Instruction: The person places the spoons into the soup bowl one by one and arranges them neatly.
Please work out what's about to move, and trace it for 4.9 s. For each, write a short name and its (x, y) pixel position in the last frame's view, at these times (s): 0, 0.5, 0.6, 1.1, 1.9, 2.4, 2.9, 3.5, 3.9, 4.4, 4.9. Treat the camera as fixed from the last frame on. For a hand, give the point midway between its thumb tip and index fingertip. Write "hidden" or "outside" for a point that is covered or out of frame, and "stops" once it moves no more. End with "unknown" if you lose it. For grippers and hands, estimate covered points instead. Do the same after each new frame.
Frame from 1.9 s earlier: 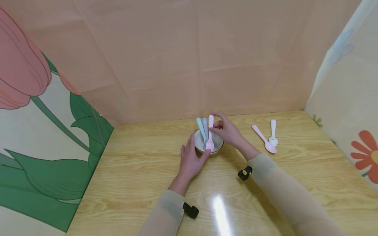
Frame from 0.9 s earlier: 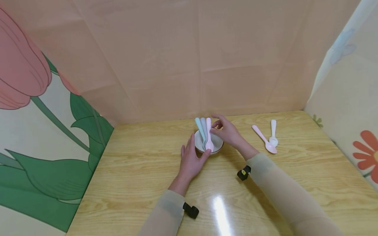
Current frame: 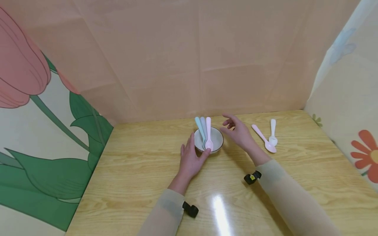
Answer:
right hand: (229, 122) (240, 122) (243, 122) (255, 123) (267, 126) (268, 128) (268, 129) (267, 132) (267, 133) (267, 133) (265, 127)

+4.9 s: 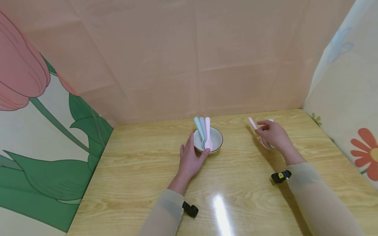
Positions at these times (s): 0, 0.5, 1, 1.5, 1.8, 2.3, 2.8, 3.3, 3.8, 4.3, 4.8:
pink plastic spoon: (259, 133) (255, 128) (252, 127) (245, 127) (239, 127) (229, 126) (220, 127) (214, 130) (212, 133) stops
right hand: (263, 127) (260, 122) (256, 122) (249, 122) (245, 120) (237, 114) (230, 114) (223, 117) (221, 120) stops

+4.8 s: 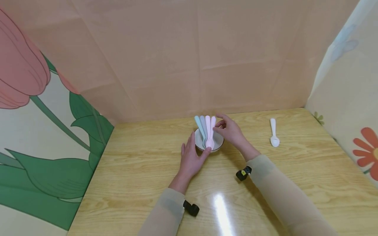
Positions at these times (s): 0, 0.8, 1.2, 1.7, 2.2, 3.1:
right hand: (222, 121) (231, 121) (239, 119) (251, 115) (263, 114) (282, 115)

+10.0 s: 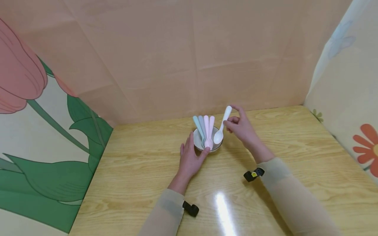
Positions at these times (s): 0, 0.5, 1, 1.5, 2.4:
white plastic spoon: (223, 125) (217, 129) (215, 130) (214, 132) (214, 133)
right hand: (235, 113) (228, 116) (226, 118) (225, 121) (225, 122)

